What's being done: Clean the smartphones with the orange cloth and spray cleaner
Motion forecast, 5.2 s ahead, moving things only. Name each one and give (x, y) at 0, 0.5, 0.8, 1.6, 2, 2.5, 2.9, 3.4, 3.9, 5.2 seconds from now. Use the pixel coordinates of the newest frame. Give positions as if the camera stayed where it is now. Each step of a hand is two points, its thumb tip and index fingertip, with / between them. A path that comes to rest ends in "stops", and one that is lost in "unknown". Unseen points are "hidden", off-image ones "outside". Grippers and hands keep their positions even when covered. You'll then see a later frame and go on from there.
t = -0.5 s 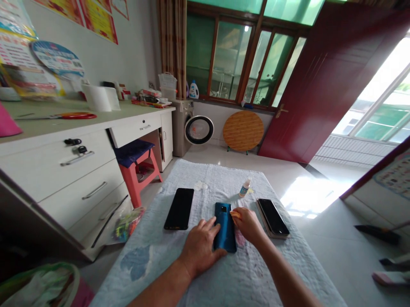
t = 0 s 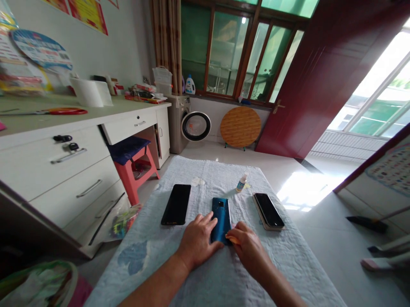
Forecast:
orange cloth: (232, 239) (226, 204) (221, 202) (216, 200) (213, 221) (213, 202) (213, 217) (214, 241) (219, 212) (230, 215)
left hand: (222, 245)/(218, 220) (222, 246)/(218, 220) (223, 247)/(218, 220) (223, 247)/(218, 221) (220, 242)/(211, 204) (220, 245)/(211, 202) (218, 242)/(208, 202) (216, 243)/(213, 204) (221, 245)/(214, 205) (224, 244)/(220, 219)
right hand: (234, 239)/(224, 241) (228, 203)/(224, 207) (222, 202)/(218, 205) (217, 201)/(213, 205) (210, 234)/(208, 237) (211, 205)/(210, 212) (208, 227)/(207, 231) (218, 243)/(211, 251) (222, 212)/(216, 213) (230, 213)/(226, 216)

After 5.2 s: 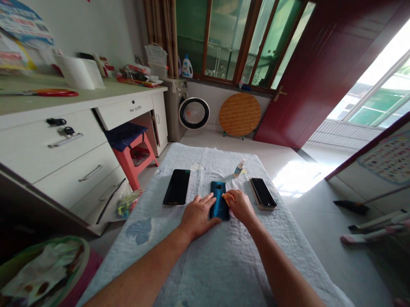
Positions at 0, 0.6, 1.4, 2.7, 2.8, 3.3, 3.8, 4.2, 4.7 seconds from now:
orange cloth: (227, 197) (226, 225) (219, 224) (233, 217) (236, 210) (237, 193) (220, 197) (216, 186) (218, 216)
left hand: (222, 221)/(218, 200) (215, 208)/(217, 200) (210, 206)/(216, 200) (211, 207)/(217, 200) (213, 209)/(217, 200) (218, 222)/(217, 200) (220, 221)/(216, 199) (220, 222)/(216, 198) (219, 219)/(210, 191)
right hand: (227, 195)/(224, 198) (227, 225)/(223, 228) (220, 221)/(219, 227) (237, 216)/(235, 219) (239, 209)/(237, 213) (241, 196)/(235, 193) (220, 197)/(214, 198) (219, 187)/(212, 185) (218, 216)/(209, 218)

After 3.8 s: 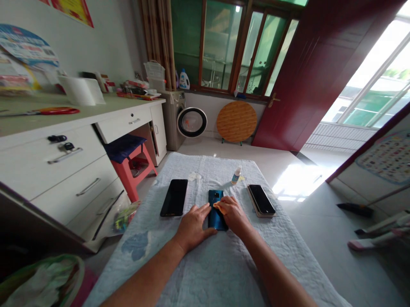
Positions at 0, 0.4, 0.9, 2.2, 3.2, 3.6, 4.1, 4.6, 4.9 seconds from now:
orange cloth: (218, 206) (213, 194) (216, 226) (211, 194) (231, 208) (235, 204) (235, 203) (239, 202) (239, 202)
left hand: (219, 232)/(214, 208) (218, 232)/(214, 207) (218, 229)/(208, 201) (219, 231)/(214, 208) (216, 229)/(212, 208) (216, 229)/(213, 208) (215, 229)/(213, 208) stops
right hand: (218, 206)/(212, 207) (216, 196)/(210, 194) (216, 226)/(207, 228) (213, 195)/(209, 196) (235, 210)/(226, 212) (235, 209)/(233, 194) (233, 205)/(230, 205) (223, 215)/(221, 206) (224, 210)/(224, 200)

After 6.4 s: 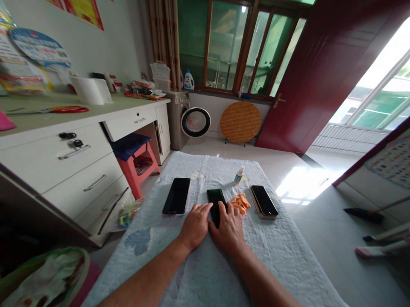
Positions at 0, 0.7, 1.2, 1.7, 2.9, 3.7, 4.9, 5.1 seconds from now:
blue-backed smartphone: (217, 207) (220, 204) (254, 191) (262, 197) (265, 199) stops
black smartphone: (177, 195) (177, 195) (177, 195) (177, 195) (179, 193) (179, 192) (180, 188) (192, 184)
left hand: (204, 217)/(214, 203) (209, 215)/(210, 194) (212, 219)/(212, 196) (212, 218)/(213, 198) (189, 200)/(176, 184) (183, 199)/(174, 185) (183, 194)/(171, 180) (195, 197)/(187, 178)
right hand: (212, 221)/(219, 202) (221, 224)/(224, 197) (251, 204)/(259, 185) (262, 209)/(268, 192) (233, 209)/(237, 194) (236, 205)/(234, 202) stops

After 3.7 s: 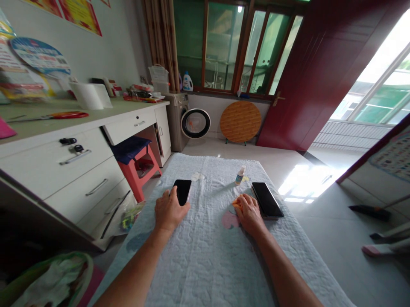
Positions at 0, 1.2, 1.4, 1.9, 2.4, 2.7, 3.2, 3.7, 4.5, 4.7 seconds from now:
orange cloth: (237, 203) (237, 203) (236, 203) (234, 206) (236, 205) (236, 206) (225, 206) (226, 228) (219, 193) (213, 192)
black smartphone: (180, 194) (180, 190) (192, 186) (212, 207) (215, 214) (217, 218) (223, 215) stops
left hand: (184, 201)/(175, 187) (184, 196)/(172, 183) (195, 198)/(187, 180) (213, 220)/(211, 201) (220, 241)/(215, 207) (214, 242)/(216, 210) (225, 235)/(221, 218) (230, 234)/(219, 219) (226, 233)/(221, 217) (225, 234)/(220, 216)
right hand: (237, 206)/(236, 203) (237, 206)/(236, 203) (238, 206)/(236, 204) (238, 206)/(232, 201) (237, 201)/(236, 200) (237, 201)/(236, 198) (228, 207)/(222, 209) (230, 231)/(222, 234) (222, 190)/(219, 192) (215, 190)/(212, 192)

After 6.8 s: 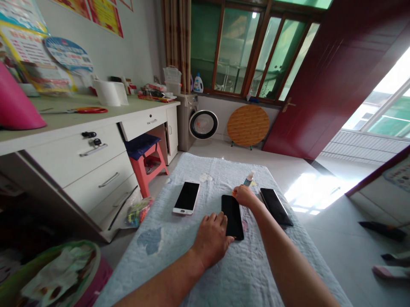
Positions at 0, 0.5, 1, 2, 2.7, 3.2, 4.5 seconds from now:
orange cloth: (234, 194) (239, 208) (244, 228) (234, 199) (221, 194) (219, 197) (218, 200)

